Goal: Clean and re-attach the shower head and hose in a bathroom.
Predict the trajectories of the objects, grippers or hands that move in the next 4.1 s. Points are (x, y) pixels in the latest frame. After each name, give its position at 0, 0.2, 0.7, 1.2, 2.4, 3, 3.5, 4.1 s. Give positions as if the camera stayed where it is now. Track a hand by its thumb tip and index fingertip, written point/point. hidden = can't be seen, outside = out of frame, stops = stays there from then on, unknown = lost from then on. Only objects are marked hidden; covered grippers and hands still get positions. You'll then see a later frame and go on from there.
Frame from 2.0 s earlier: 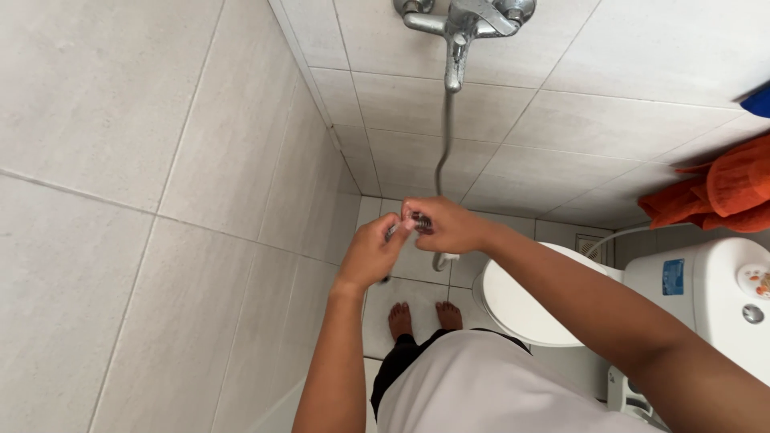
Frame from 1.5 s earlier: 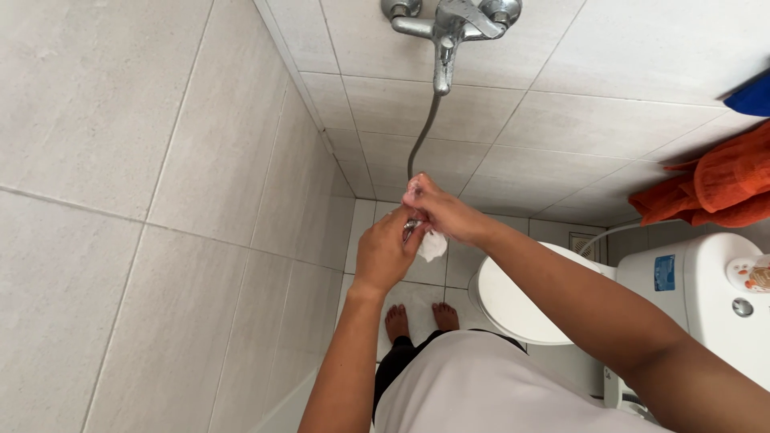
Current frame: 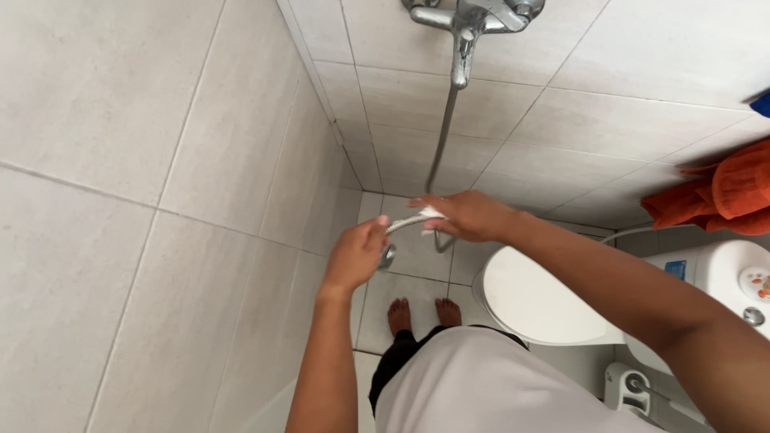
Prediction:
flexible metal shower hose: (431, 214) (442, 197) (442, 192) (428, 199) (425, 208) (425, 198) (424, 192) (432, 195)
chrome handheld shower head: (387, 255) (389, 257) (394, 262) (398, 267) (395, 273) (394, 270) (387, 279) (404, 281)
small white soapy cloth: (431, 216) (417, 231) (430, 228) (422, 225) (447, 205) (461, 191) (471, 184) (464, 186)
left hand: (384, 219)/(378, 246) (400, 214)/(405, 232) (407, 223)/(385, 251) (390, 221)/(390, 236) (377, 216)/(370, 244) (378, 203)/(384, 230) (368, 205)/(375, 230) (394, 207)/(406, 228)
right hand: (423, 230)/(420, 215) (411, 246)/(418, 229) (426, 237)/(430, 229) (416, 238)/(425, 222) (438, 209)/(443, 202) (455, 175)/(460, 190) (469, 164)/(472, 183) (467, 165)/(470, 176)

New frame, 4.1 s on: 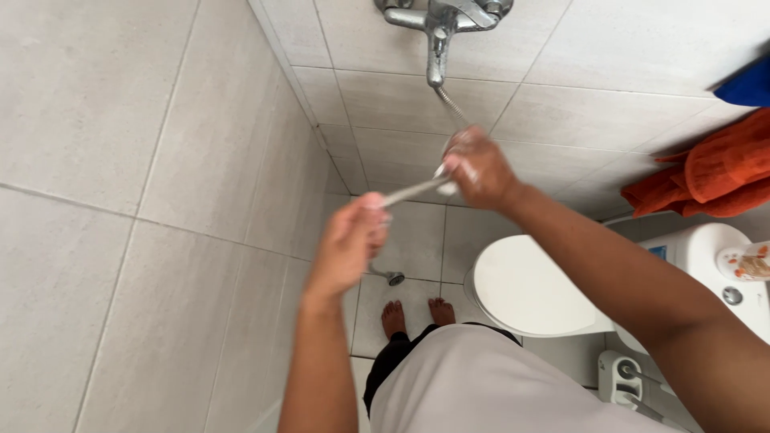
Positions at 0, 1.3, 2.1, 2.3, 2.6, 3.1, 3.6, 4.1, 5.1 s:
flexible metal shower hose: (415, 190) (423, 213) (435, 211) (430, 215) (429, 219) (433, 223) (437, 220) (438, 218) (434, 196)
chrome handheld shower head: (391, 277) (432, 236) (413, 253) (409, 257) (404, 261) (403, 253) (416, 251) (416, 246) (406, 254)
small white soapy cloth: (446, 180) (436, 185) (431, 120) (443, 113) (441, 113) (430, 139) (431, 92) (433, 103) (429, 210)
left hand: (377, 203)/(390, 224) (416, 247)/(428, 246) (436, 259)/(442, 277) (430, 247)/(435, 274) (425, 249)/(427, 277) (435, 250)/(437, 277) (437, 250)/(440, 274) (440, 251)/(442, 276) (435, 259)/(439, 270)
right hand: (447, 159)/(451, 171) (449, 178)/(451, 181) (449, 88)/(425, 99) (432, 128)/(427, 141) (457, 99)/(454, 78) (421, 132)/(422, 151) (446, 49)/(429, 69) (453, 58)/(423, 82) (433, 195)/(419, 213)

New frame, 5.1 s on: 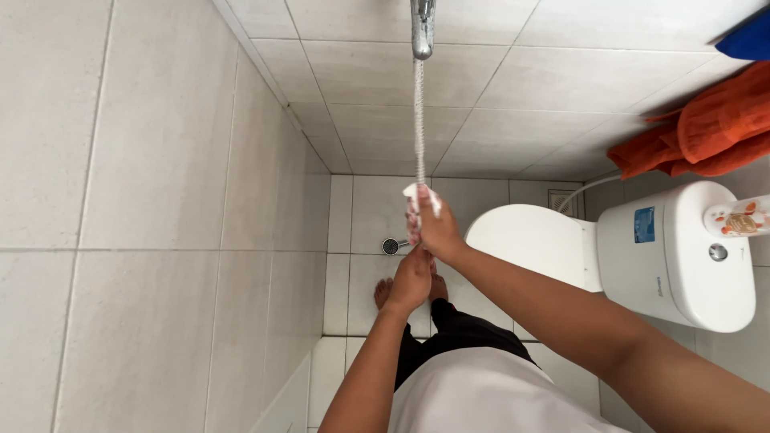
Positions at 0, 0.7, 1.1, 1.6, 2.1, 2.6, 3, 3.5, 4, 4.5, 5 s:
flexible metal shower hose: (421, 180) (433, 219) (432, 219) (427, 227) (431, 222) (452, 219) (455, 192) (447, 169) (443, 157) (463, 159) (463, 171)
chrome handheld shower head: (396, 245) (407, 242) (403, 252) (405, 253) hidden hidden hidden hidden hidden (435, 254) (438, 265)
small white soapy cloth: (419, 198) (422, 167) (419, 137) (423, 161) (439, 257) (459, 253) (463, 241) (457, 237) (441, 222) (454, 206) (456, 223)
left hand: (426, 247)/(432, 256) (436, 242)/(441, 264) (436, 245)/(440, 263) (431, 250)/(444, 265) (434, 189)/(445, 205) (458, 191)/(464, 207) (447, 189)/(471, 202) (444, 178)/(461, 198) (440, 170)/(461, 175) (420, 156)/(470, 173) (392, 130)/(405, 150)
right hand: (422, 181)/(407, 201) (419, 152)/(412, 178) (417, 128)/(412, 154) (422, 140)/(413, 158) (431, 252)/(430, 275) (452, 240)/(443, 258) (458, 218)/(448, 246) (454, 214)/(449, 247) (447, 181)/(432, 201) (451, 181)/(438, 198) (457, 188)/(450, 220)

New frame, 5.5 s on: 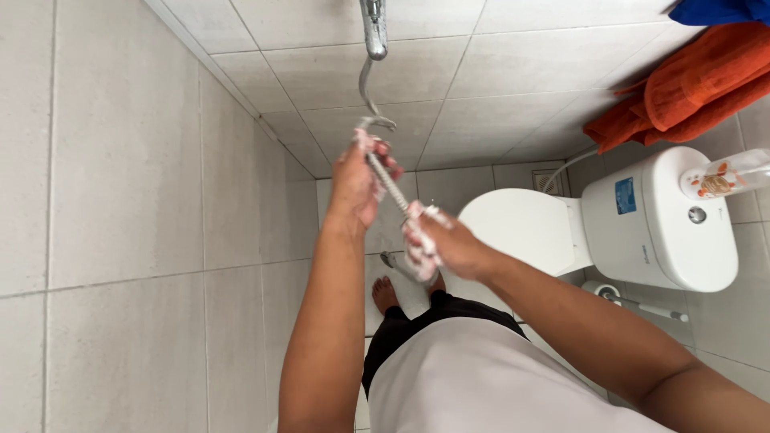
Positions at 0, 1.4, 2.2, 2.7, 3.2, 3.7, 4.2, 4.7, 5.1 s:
flexible metal shower hose: (383, 172) (395, 136) (381, 128) (391, 136) (387, 130) (361, 155) (382, 132) (360, 156) (360, 133)
chrome handheld shower head: (390, 260) (412, 262) (403, 248) (428, 267) (393, 245) (427, 269) (415, 254) (432, 275) (452, 282)
small white soapy cloth: (421, 238) (428, 205) (425, 232) (428, 229) (416, 223) (420, 230) (424, 236) (423, 229) (429, 217)
left hand: (355, 130)/(371, 147) (399, 151)/(431, 166) (366, 128)/(380, 147) (397, 140)/(409, 162) (394, 151)/(411, 168) (379, 149)/(399, 158) (380, 146)/(396, 155) (386, 141)/(402, 161) (352, 133)/(371, 147)
right hand: (415, 206)/(419, 239) (423, 172)/(406, 182) (415, 204)/(425, 238) (422, 182)/(428, 219) (406, 193)/(406, 219) (410, 190)/(420, 226) (411, 202)/(420, 237) (413, 204)/(427, 237) (414, 205)/(412, 225)

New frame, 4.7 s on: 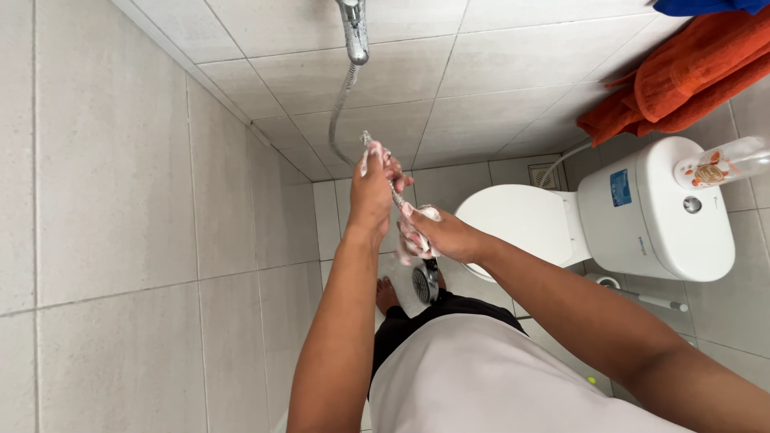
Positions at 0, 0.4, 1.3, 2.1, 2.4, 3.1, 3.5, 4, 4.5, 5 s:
flexible metal shower hose: (349, 160) (348, 137) (379, 154) (370, 152) (372, 163) (337, 186) (383, 151) (376, 158) (319, 154) (388, 154)
chrome handheld shower head: (426, 277) (446, 282) (406, 240) (406, 215) (406, 218) (390, 202) (398, 227) (398, 225) (410, 222) (420, 227)
small white soapy cloth: (415, 231) (421, 218) (420, 190) (412, 160) (401, 164) (404, 214) (402, 213) (390, 197) (400, 198) (404, 196)
left hand: (375, 144)/(392, 164) (341, 138)/(360, 151) (402, 203)/(417, 219) (424, 232)/(410, 224) (420, 222)/(422, 217) (405, 237)/(399, 226) (418, 257)/(396, 226) (394, 215)/(395, 208) (423, 225)/(411, 225) (415, 213)/(423, 219)
right hand: (404, 206)/(420, 238) (405, 207)/(405, 227) (418, 186)/(400, 208) (397, 150)/(402, 164) (407, 133)/(412, 156) (387, 223)/(385, 220) (386, 226)/(395, 219) (394, 202)/(400, 163) (397, 156)/(392, 172) (402, 151)/(403, 169)

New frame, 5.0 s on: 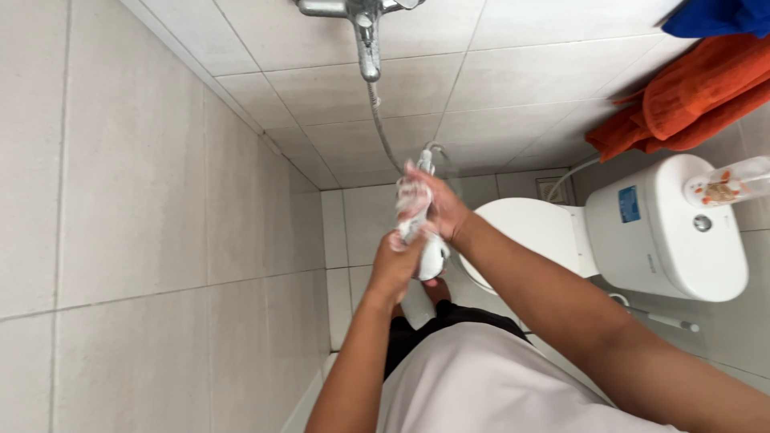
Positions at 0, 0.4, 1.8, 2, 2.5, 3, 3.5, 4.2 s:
flexible metal shower hose: (397, 166) (396, 166) (364, 191) (329, 163) (363, 187) (382, 152) (323, 182) (368, 140)
chrome handheld shower head: (427, 238) (409, 195) (399, 209) (395, 211) (378, 178) (385, 190) (377, 174) (409, 196)
small white soapy cloth: (411, 207) (410, 192) (422, 201) (419, 207) (396, 199) (410, 209) (401, 200) (400, 227)
left hand: (422, 224)/(430, 231) (428, 244)/(417, 239) (397, 211)/(399, 215) (407, 217)/(402, 209) (391, 205)/(411, 189) (383, 194)/(407, 182) (377, 188)/(405, 179) (389, 197)/(423, 187)
right hand: (410, 163)/(411, 181) (412, 177)/(409, 180) (413, 204)/(413, 204) (413, 213)/(406, 204) (390, 217)/(379, 198) (388, 226)/(373, 205) (398, 228)/(388, 199) (404, 224)/(379, 203)

